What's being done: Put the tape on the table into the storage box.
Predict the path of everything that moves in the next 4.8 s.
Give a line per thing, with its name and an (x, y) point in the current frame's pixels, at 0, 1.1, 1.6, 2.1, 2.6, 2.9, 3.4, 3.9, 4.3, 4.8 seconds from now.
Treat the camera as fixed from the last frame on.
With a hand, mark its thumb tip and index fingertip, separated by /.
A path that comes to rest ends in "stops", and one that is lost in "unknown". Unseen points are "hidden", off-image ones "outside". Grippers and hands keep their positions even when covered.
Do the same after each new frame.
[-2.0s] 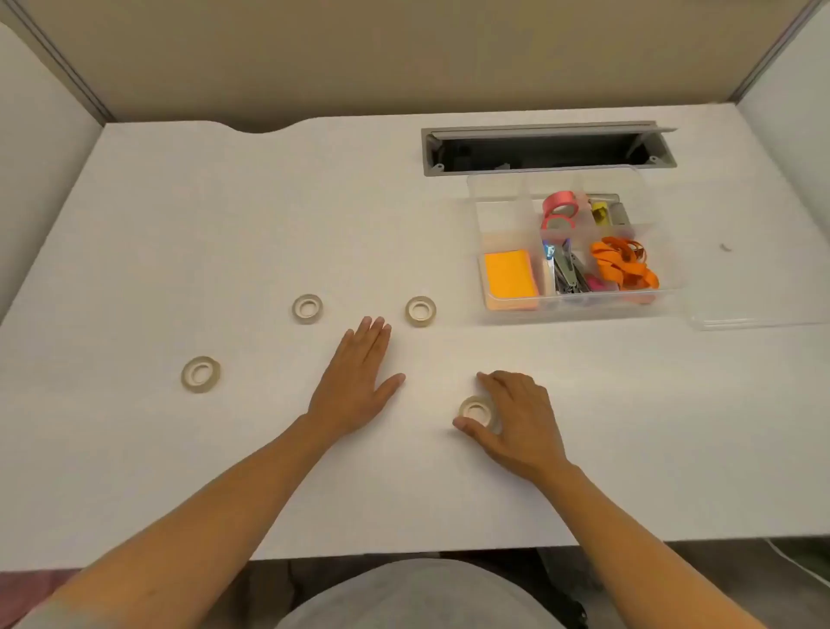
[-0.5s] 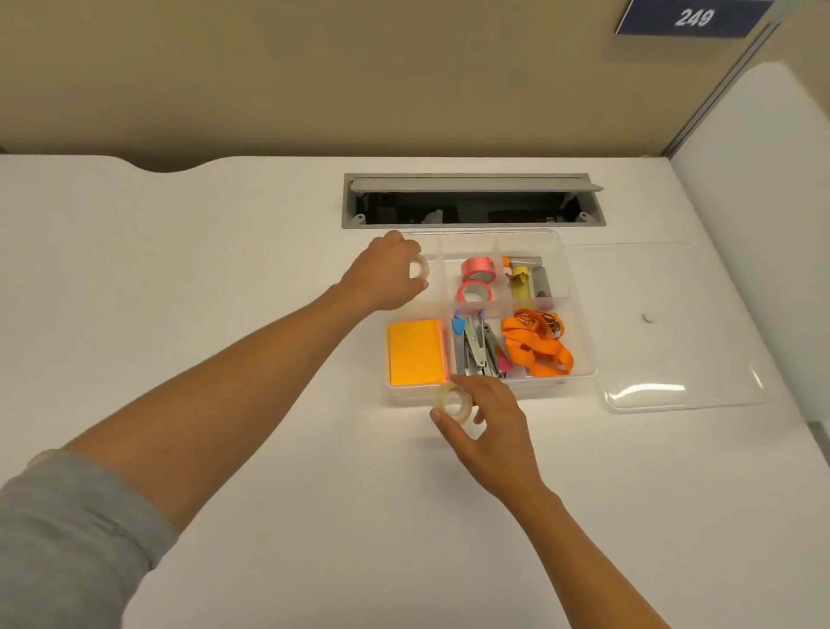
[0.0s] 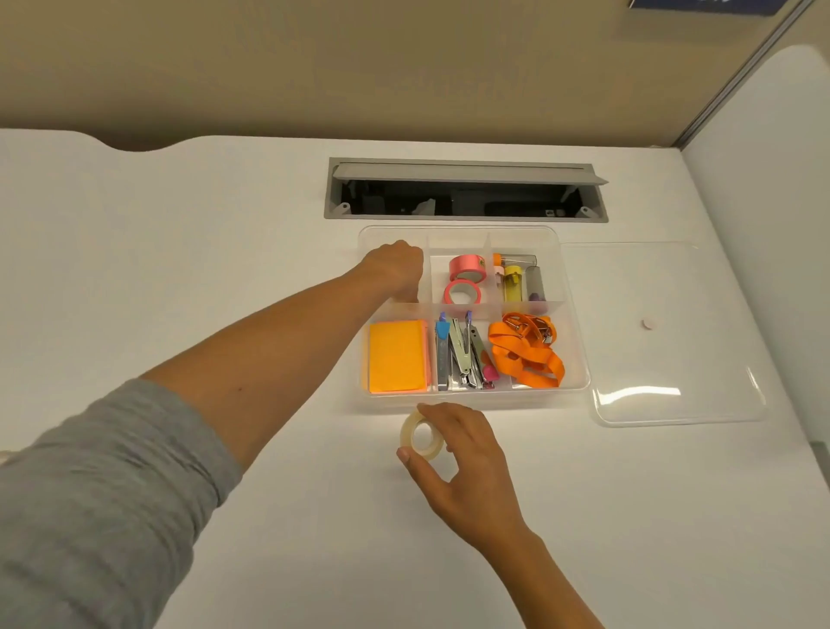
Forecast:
small clear tape roll: (421, 436) (399, 278) hidden hidden hidden hidden (391, 290) stops
left hand: (412, 299)/(408, 280) (333, 352)/(325, 324) (332, 351)/(324, 322) (333, 350)/(325, 322) (333, 350)/(325, 322) (333, 350)/(325, 322) (333, 350)/(325, 323) (333, 350)/(325, 322) (333, 352)/(325, 327) (237, 395)/(239, 376)
right hand: (399, 456)/(415, 405) (385, 284)/(388, 254) (386, 292)/(390, 272) (375, 296)/(383, 274) (375, 296)/(383, 274) (375, 296)/(381, 273) (393, 283)/(388, 271) (394, 286)/(394, 274) (401, 274)/(396, 250) (272, 346)/(270, 322)

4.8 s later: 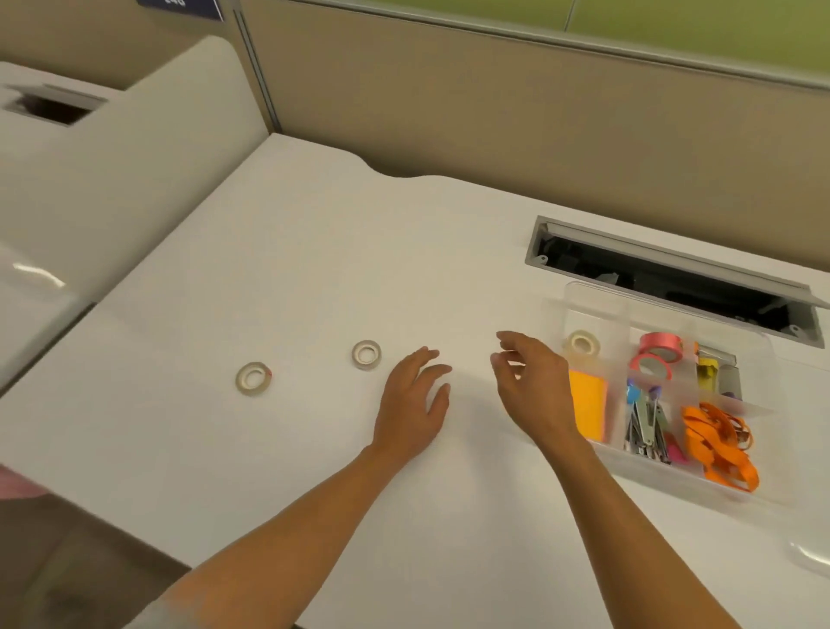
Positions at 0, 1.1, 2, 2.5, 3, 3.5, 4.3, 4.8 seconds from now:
clear tape roll with red tab: (253, 379) (302, 379) (576, 329) (601, 308) (597, 315) (593, 322) (593, 322) hidden
small clear tape roll: (367, 354) (383, 389) (642, 415) (661, 411) (658, 411) (637, 368) (605, 337) (589, 321)
left hand: (444, 384)/(447, 369) (303, 387)/(304, 360) (595, 343)/(581, 316) (605, 320)/(590, 300) (605, 321)/(583, 308) (529, 314)/(523, 310) (512, 357)/(506, 338) (512, 356)/(504, 338)
right hand: (498, 354)/(499, 334) (370, 397)/(383, 364) (623, 413)/(644, 399) (656, 420)/(656, 413) (654, 421)/(653, 410) (634, 387)/(633, 375) (601, 327)/(598, 318) (595, 330)/(598, 324)

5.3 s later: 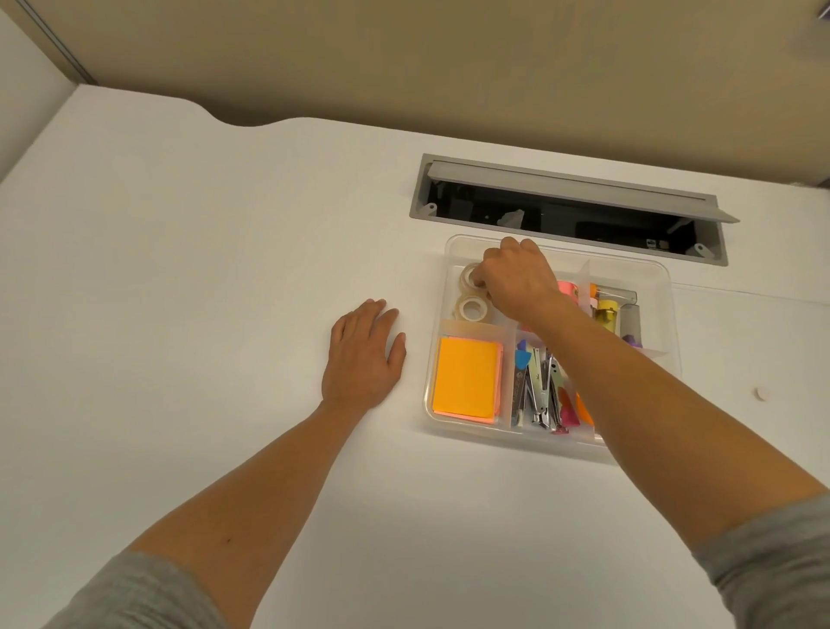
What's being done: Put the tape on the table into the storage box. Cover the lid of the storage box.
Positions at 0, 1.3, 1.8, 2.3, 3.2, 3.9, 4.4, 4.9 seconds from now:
clear plastic lid: (760, 394) (760, 394) (758, 396) (777, 407) (554, 334) (517, 357) (531, 330) (530, 327)
left hand: (397, 335)/(389, 314) (442, 358)/(432, 339) (442, 375)/(440, 357) (443, 377)/(437, 358) (360, 298)/(442, 319) (406, 401)/(419, 391) (449, 402)/(428, 369) (448, 393)/(422, 362)
right hand: (480, 288)/(482, 277) (744, 515)/(720, 534) (744, 532)/(716, 531) (789, 511)/(801, 517) (804, 469)/(815, 479) (744, 446)/(726, 438) (675, 441)/(695, 420) (683, 437)/(690, 418)

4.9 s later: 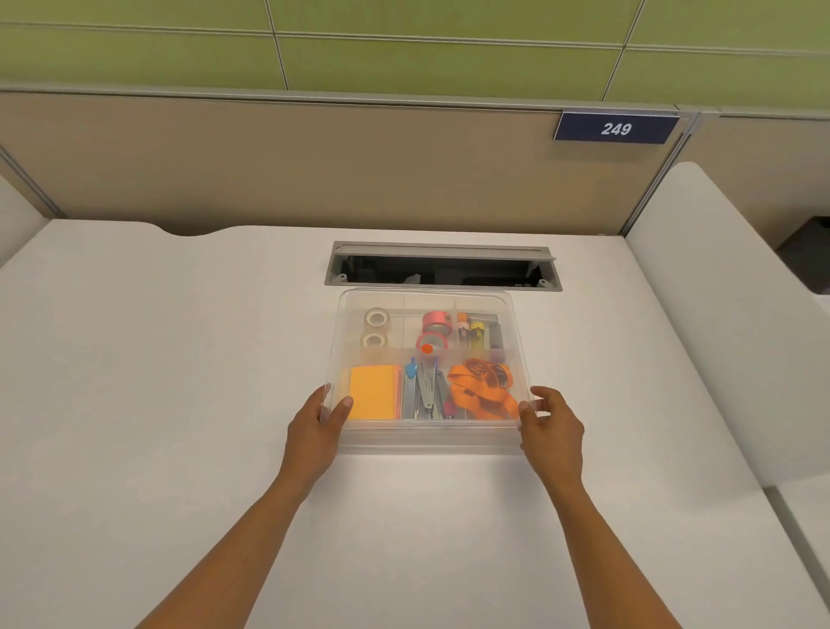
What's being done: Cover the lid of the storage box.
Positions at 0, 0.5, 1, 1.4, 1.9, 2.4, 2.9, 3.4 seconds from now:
left hand: (346, 396)/(330, 382) (349, 393)/(334, 375) (353, 390)/(328, 364) (347, 390)/(328, 363) (339, 357)/(340, 371) (339, 347)/(350, 344) (345, 319)/(334, 311) (373, 294)/(359, 281)
right hand: (526, 402)/(531, 389) (536, 402)/(538, 392) (531, 398)/(532, 376) (535, 397)/(529, 377) (530, 362)/(528, 378) (532, 365)/(518, 370) (532, 334)/(534, 328) (485, 303)/(506, 285)

